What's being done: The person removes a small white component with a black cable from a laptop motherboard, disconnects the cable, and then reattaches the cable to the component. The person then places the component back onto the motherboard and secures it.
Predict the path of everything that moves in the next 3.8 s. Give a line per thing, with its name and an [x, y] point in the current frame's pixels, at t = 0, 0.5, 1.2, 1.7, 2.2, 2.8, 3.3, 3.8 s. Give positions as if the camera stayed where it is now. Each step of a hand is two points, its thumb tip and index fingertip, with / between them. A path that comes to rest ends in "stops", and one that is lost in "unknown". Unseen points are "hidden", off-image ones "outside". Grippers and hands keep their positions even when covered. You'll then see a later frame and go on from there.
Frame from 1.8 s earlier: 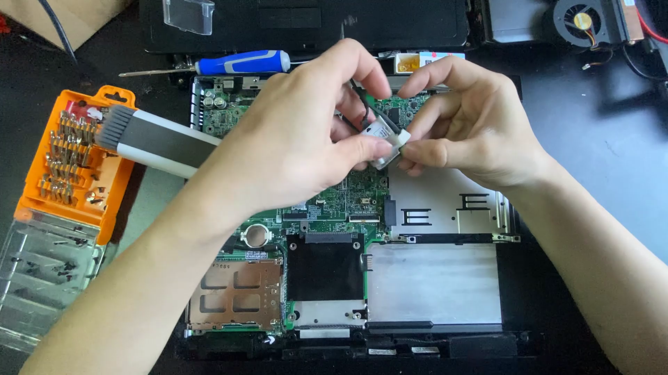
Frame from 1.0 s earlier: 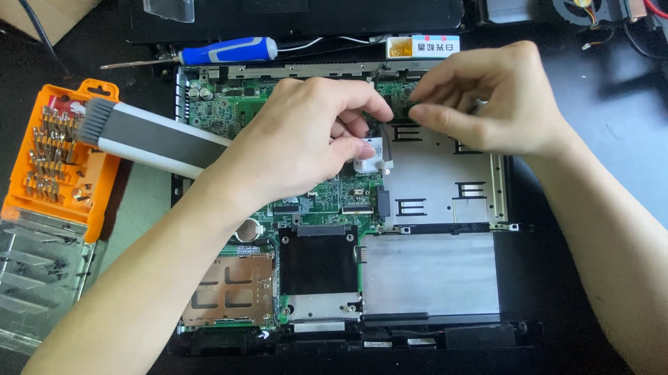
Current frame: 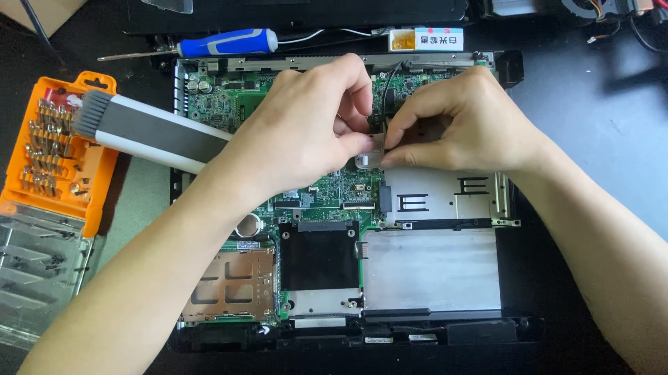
small white circuit module with black cable: [369, 152] [366, 155] [366, 155] [365, 155] [365, 158] [357, 166] [363, 146] [388, 83]
left hand: [369, 145]/[361, 118] [366, 145]/[361, 133] [356, 144]/[362, 134] [361, 153]/[350, 159] [357, 152]/[351, 155] [346, 143]/[358, 147] [365, 131]/[360, 139] [361, 73]/[383, 53]
right hand: [382, 165]/[388, 144] [372, 164]/[381, 156] [378, 173]/[389, 145] [375, 177]/[386, 139] [376, 177]/[383, 144] [370, 184]/[370, 169] [409, 126]/[409, 112] [419, 98]/[418, 96]

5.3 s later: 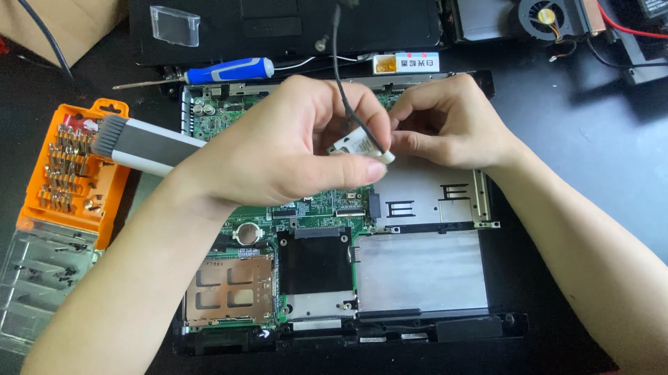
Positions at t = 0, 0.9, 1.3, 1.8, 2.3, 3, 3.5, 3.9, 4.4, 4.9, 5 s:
small white circuit module with black cable: [358, 149] [362, 114] [371, 110] [384, 106] [368, 176] [405, 165] [412, 171] [398, 173] [365, 206] stops
left hand: [382, 171]/[387, 152] [384, 123]/[389, 117] [380, 115]/[388, 109] [367, 209]/[370, 180] [362, 161]/[360, 161] [423, 184]/[416, 149] [410, 174]/[414, 162] [395, 173]/[390, 171] [365, 193]/[368, 203] [367, 201]/[364, 212] [367, 197]/[365, 210]
right hand: [382, 144]/[388, 137] [393, 137]/[394, 116] [392, 125]/[401, 109] [399, 98]/[414, 94] [398, 172]/[397, 154] [417, 176]/[436, 128] [419, 183]/[440, 157] [409, 175]/[430, 172] [492, 118]/[501, 97] [460, 136]/[480, 126] [453, 139]/[473, 129]

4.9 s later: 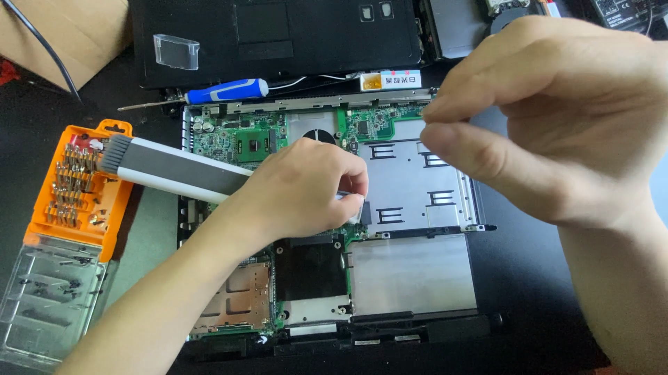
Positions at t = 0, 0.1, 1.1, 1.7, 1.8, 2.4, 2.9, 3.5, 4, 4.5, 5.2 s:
small white circuit module with black cable: [354, 207] [353, 208] [346, 205] [344, 208] [346, 208] [350, 188] [351, 193] [344, 195] [342, 195] [342, 197] [359, 200]
left hand: [354, 200]/[353, 211] [355, 197]/[353, 209] [338, 182]/[342, 198] [345, 244]/[343, 211] [344, 215]/[340, 209] [341, 187]/[342, 182] [327, 190]/[317, 204] [337, 195]/[342, 203] [332, 205]/[344, 205] [329, 206]/[338, 188] [361, 186]/[372, 165]
right hand: [426, 132]/[443, 122] [421, 134]/[437, 124] [387, 143]/[416, 144] [385, 150]/[403, 155] [383, 153]/[406, 157] [377, 160]/[393, 162] [365, 179]/[379, 176] [359, 193]/[367, 188] [358, 193]/[367, 192] [361, 189]/[370, 193] [362, 191]/[371, 148]

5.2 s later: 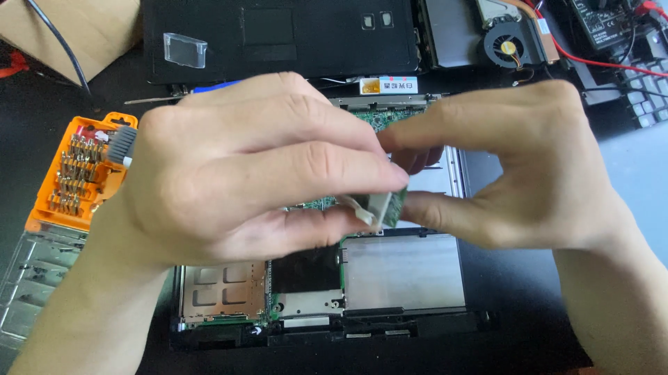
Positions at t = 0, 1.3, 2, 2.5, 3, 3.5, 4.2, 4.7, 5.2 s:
small white circuit module with black cable: [380, 206] [355, 182] [349, 196] [347, 198] [334, 160] [323, 153] [316, 156] [318, 159] [320, 162]
left hand: [387, 193]/[398, 174] [351, 179]/[352, 168] [319, 174]/[330, 197] [323, 175]/[338, 196] [294, 148]/[335, 148] [289, 144]/[305, 148] [283, 138]/[303, 148] [288, 144]/[307, 153] [292, 143]/[309, 153]
right hand: [379, 198]/[389, 157] [411, 159]/[439, 130] [420, 156]/[457, 131] [421, 159]/[454, 138] [412, 165]/[434, 147] [396, 238]/[361, 189] [390, 242]/[356, 191] stops

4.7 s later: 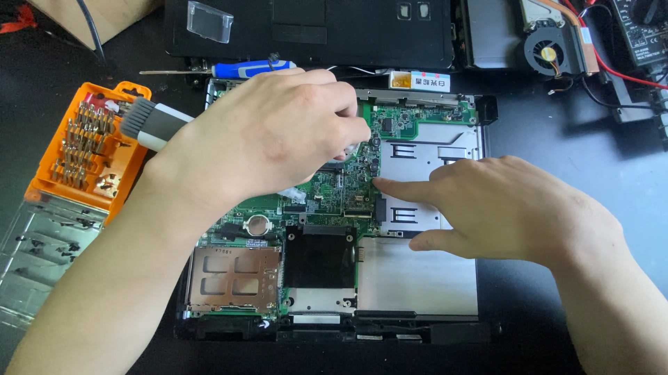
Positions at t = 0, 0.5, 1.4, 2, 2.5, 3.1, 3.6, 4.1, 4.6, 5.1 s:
small white circuit module with black cable: [349, 151] [349, 154] [355, 152] [382, 152] [412, 153] [415, 156] [416, 159] [417, 160] [419, 158] [408, 187]
left hand: [319, 132]/[338, 143] [323, 132]/[339, 143] [327, 129]/[338, 142] [361, 140]/[376, 142] [409, 135]/[385, 167] [403, 133]/[392, 168] [409, 143]/[397, 173] [408, 147]/[396, 177] [411, 144]/[400, 174] [404, 131]/[420, 155]
right hand: [415, 241]/[381, 187] [412, 241]/[383, 187] [414, 238]/[386, 182] [413, 237]/[394, 188] [441, 175]/[446, 176] [452, 166]/[419, 153] [456, 169]/[428, 158] [455, 168]/[454, 175] [441, 167]/[420, 132] [444, 163]/[460, 176]

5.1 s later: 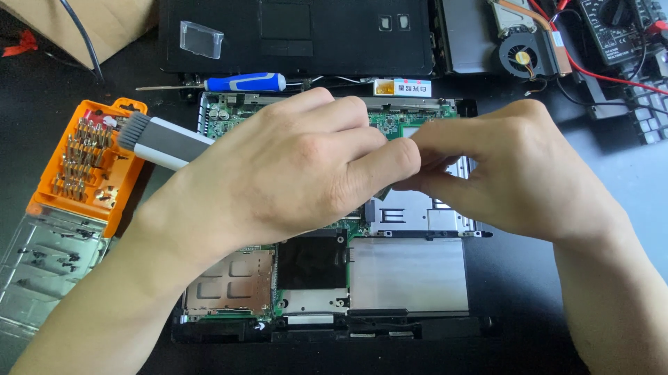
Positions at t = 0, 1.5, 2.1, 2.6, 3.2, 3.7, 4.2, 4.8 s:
small white circuit module with black cable: [383, 191] [384, 205] [383, 207] [382, 210] [382, 211] [382, 212] [383, 215] [383, 218]
left hand: [375, 138]/[389, 160] [369, 169]/[381, 182] [373, 170]/[377, 188] [372, 173]/[376, 188] [374, 174]/[374, 189] [373, 176]/[376, 187] [377, 181]/[376, 193] [376, 181]/[378, 194]
right hand: [417, 166]/[431, 178] [401, 186]/[434, 196] [398, 195]/[427, 205] [400, 195]/[419, 202] [399, 188]/[424, 204] [402, 186]/[427, 202] [404, 194]/[422, 204] [413, 190]/[425, 203]

